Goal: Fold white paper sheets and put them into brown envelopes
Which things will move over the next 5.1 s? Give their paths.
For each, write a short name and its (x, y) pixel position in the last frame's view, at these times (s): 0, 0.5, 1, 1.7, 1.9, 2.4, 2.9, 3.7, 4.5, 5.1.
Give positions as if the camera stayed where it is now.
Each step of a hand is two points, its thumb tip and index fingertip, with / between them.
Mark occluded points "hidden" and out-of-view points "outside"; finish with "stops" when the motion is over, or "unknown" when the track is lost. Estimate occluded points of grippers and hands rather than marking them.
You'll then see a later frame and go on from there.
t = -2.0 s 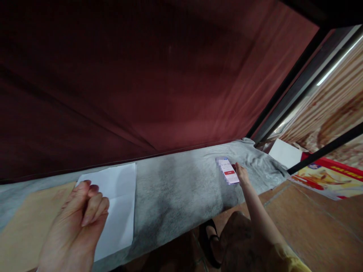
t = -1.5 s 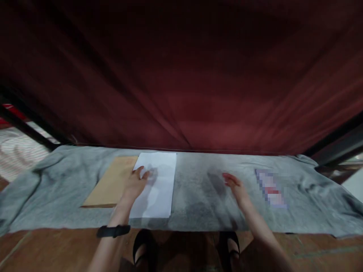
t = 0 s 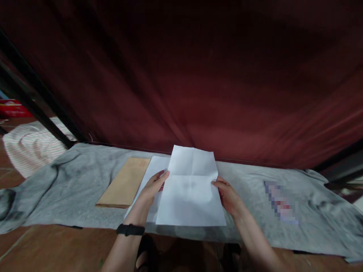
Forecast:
white paper sheet: (191, 185) (217, 168) (214, 193) (212, 193) (211, 185) (211, 185) (212, 186) (210, 187) stops
left hand: (168, 171)/(166, 172) (195, 168)/(194, 165) (185, 197)/(200, 196) (201, 206)/(202, 208) (197, 190)/(196, 195) (191, 191)/(191, 194) (195, 189)/(193, 194) (190, 190)/(188, 191) (188, 193)/(190, 185) (211, 210)/(213, 196)
right hand: (211, 185)/(209, 180) (234, 176)/(231, 173) (232, 207)/(224, 198) (230, 203)/(224, 203) (226, 192)/(223, 197) (227, 191)/(231, 200) (228, 192)/(230, 199) (227, 192)/(227, 197) stops

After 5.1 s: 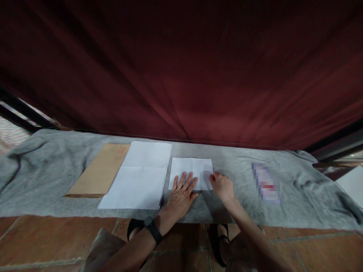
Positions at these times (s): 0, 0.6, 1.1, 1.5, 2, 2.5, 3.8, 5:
left hand: (195, 194)/(198, 180) (196, 196)/(196, 183) (195, 200)/(192, 181) (192, 200)/(185, 180) (190, 199)/(185, 181) (179, 197)/(178, 182) (173, 187)/(178, 187) (177, 171)/(176, 162)
right hand: (213, 176)/(214, 180) (183, 179)/(181, 170) (193, 174)/(195, 163) (203, 173)/(206, 162) (187, 188)/(184, 174) (194, 185)/(195, 171) (196, 187)/(190, 176) (198, 190)/(191, 181)

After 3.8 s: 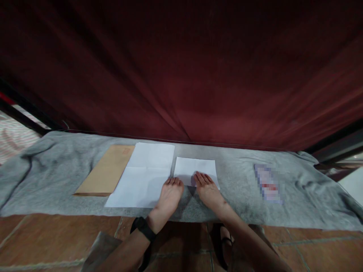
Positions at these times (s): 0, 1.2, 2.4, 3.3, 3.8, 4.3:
white paper sheet: (196, 172) (196, 173) (195, 182) (195, 183) (195, 177) (194, 176)
left hand: (177, 187)/(181, 187) (180, 171)/(180, 162) (183, 186)/(180, 172) (187, 198)/(189, 198) (182, 182)/(183, 184) (181, 178)/(181, 178)
right hand: (199, 187)/(193, 177) (201, 190)/(194, 181) (219, 195)/(206, 182) (211, 197)/(205, 193) (206, 178)/(208, 183) (206, 174)/(208, 177)

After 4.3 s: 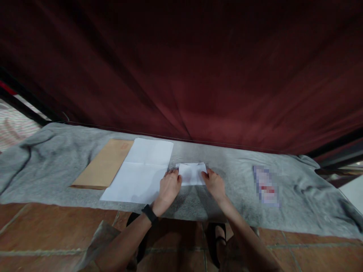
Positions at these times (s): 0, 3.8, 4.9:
left hand: (178, 176)/(178, 175) (196, 197)/(197, 181) (191, 193)/(184, 177)

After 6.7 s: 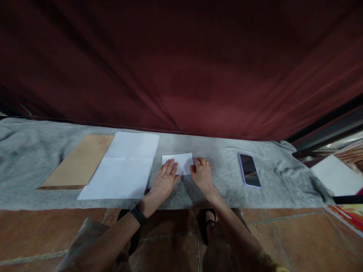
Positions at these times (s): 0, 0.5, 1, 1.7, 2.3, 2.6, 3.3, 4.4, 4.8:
white paper sheet: (178, 164) (180, 160) (179, 162) (182, 168) (180, 168) (181, 168) (182, 167) (180, 168) (182, 170)
left hand: (177, 175)/(177, 165) (182, 175)/(180, 163) (176, 168)/(176, 164) (170, 167)/(168, 154) (187, 186)/(179, 168) (181, 180)/(172, 165) (175, 178)/(172, 164) (171, 178)/(169, 168) (171, 177)/(171, 166)
right hand: (194, 166)/(194, 161) (192, 161)/(192, 159) (174, 183)/(170, 177) (178, 176)/(178, 164) (186, 173)/(188, 162) (192, 171)/(196, 160) (176, 175)/(175, 164) (192, 167)/(195, 161) (195, 167)/(194, 167)

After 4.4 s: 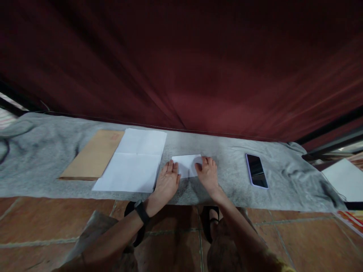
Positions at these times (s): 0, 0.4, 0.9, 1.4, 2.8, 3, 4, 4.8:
white paper sheet: (187, 165) (188, 168) (193, 172) (192, 161) (194, 163) (190, 166) (187, 167) (193, 167)
left hand: (178, 175)/(176, 165) (178, 174)/(177, 163) (181, 168)/(182, 165) (180, 167)/(183, 164) (179, 168)/(180, 154) (179, 168)/(177, 154) (177, 165)/(178, 150) (183, 166)/(185, 157)
right hand: (198, 164)/(201, 159) (201, 165)/(200, 165) (205, 161)/(202, 163) (200, 163)/(199, 163) (202, 165)/(201, 167) (198, 168)/(195, 167) (194, 165)/(197, 155) (188, 173)/(185, 162)

